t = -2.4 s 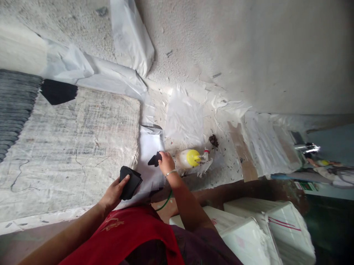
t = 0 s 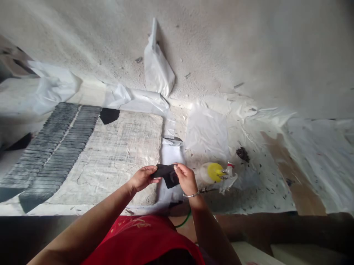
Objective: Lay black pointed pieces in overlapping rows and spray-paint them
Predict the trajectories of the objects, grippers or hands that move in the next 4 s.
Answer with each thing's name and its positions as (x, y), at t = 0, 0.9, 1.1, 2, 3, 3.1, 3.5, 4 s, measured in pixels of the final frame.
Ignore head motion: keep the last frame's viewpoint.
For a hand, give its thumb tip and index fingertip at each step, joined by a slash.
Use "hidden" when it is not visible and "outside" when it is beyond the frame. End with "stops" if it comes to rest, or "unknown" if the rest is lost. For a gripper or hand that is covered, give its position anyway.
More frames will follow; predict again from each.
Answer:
small bunch of black pointed pieces: (164, 172) (104, 136) (102, 132) (108, 127) (112, 122) (112, 122) (112, 122) (115, 124)
left hand: (158, 169)/(159, 170) (88, 129)/(94, 128) (93, 128)/(95, 129) (96, 122)/(98, 125) (101, 116)/(100, 120) stops
right hand: (175, 167)/(172, 167) (97, 135)/(101, 137) (97, 132)/(99, 135) (107, 118)/(107, 120) (114, 117)/(116, 120) (114, 117)/(116, 120) (114, 117)/(116, 120) (112, 115)/(114, 116)

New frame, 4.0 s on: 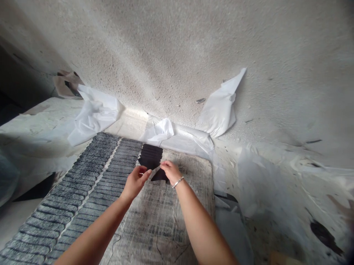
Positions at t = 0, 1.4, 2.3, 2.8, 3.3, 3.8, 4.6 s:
small bunch of black pointed pieces: (157, 173) (143, 174) (149, 167) stops
left hand: (150, 170)/(147, 169) (142, 173)/(142, 173) (143, 167)/(142, 173) (142, 167)/(137, 167) (156, 217)/(153, 207) outside outside
right hand: (160, 165)/(160, 164) (149, 177)/(151, 183) (156, 166)/(157, 169) (157, 167)/(163, 163) outside outside outside

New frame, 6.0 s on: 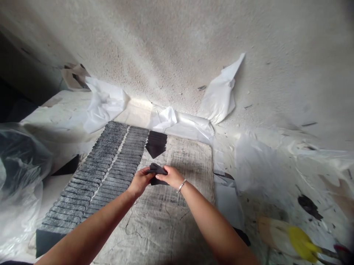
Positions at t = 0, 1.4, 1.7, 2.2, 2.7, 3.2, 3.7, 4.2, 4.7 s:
small bunch of black pointed pieces: (158, 172) (151, 167) (152, 164) (152, 162) (155, 161) (155, 156) (155, 156) (156, 160) (155, 159)
left hand: (156, 173)/(157, 171) (151, 168)/(148, 160) (153, 166)/(149, 160) (153, 166)/(154, 158) (151, 163)/(151, 162) (150, 155)/(151, 155) (148, 155)/(149, 153) (150, 161)/(154, 160) (150, 159)/(153, 156)
right hand: (157, 177)/(162, 176) (158, 164)/(155, 166) (159, 164)/(154, 164) (158, 163)/(154, 163) (159, 164)/(160, 166) (159, 153)/(159, 155) (160, 151)/(162, 155) (158, 151)/(162, 156) (162, 151)/(166, 150)

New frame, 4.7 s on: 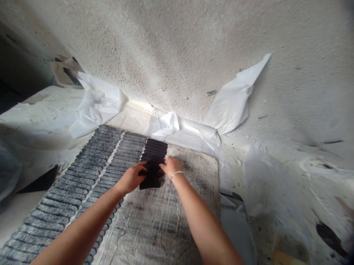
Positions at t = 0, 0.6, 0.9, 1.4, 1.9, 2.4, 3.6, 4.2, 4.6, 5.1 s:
small bunch of black pointed pieces: (151, 175) (149, 171) (148, 177) (150, 178) (150, 179) (150, 177) (148, 181) stops
left hand: (144, 176)/(148, 173) (144, 172)/(144, 170) (145, 182)/(148, 180) (144, 179)/(150, 178) (146, 181)/(151, 181) (143, 180)/(150, 179) (143, 182)/(150, 180) (139, 183)/(146, 180) (142, 182)/(143, 178) (143, 179)/(141, 173)
right hand: (160, 164)/(165, 163) (157, 170)/(160, 175) (152, 172)/(154, 176) (154, 168)/(156, 173) (153, 169)/(155, 170) (159, 169)/(160, 174) (145, 164)/(142, 163) (160, 171)/(156, 170) (154, 173)/(153, 182) (156, 181)/(155, 185)

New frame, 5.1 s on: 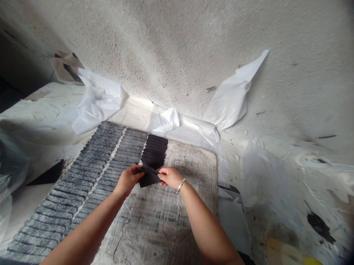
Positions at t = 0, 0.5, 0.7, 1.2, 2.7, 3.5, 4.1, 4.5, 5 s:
small bunch of black pointed pieces: (149, 174) (149, 170) (149, 169) (150, 173) (150, 168) stops
left hand: (145, 172)/(143, 167) (142, 167)/(142, 163) (143, 166)/(141, 162) (144, 175)/(148, 165) (144, 168)/(140, 160) unknown
right hand: (157, 174)/(157, 177) (156, 165)/(159, 167) (156, 165)/(159, 167) (155, 165)/(159, 167) (159, 168)/(161, 172) (160, 174)/(165, 172) outside outside outside

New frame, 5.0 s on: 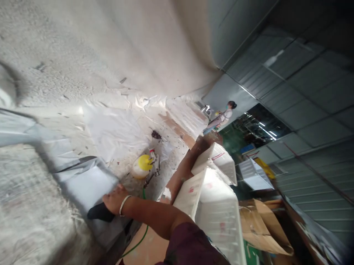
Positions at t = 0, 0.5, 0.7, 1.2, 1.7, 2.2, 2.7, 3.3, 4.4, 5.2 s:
small bunch of black pointed pieces: hidden hidden hidden (45, 244) outside outside hidden hidden hidden hidden
left hand: (115, 220)/(113, 209) outside outside (45, 253)/(54, 248) outside unknown
right hand: (105, 203)/(107, 200) (107, 205)/(106, 203) (107, 208)/(105, 202) (57, 246)/(56, 243) outside outside unknown

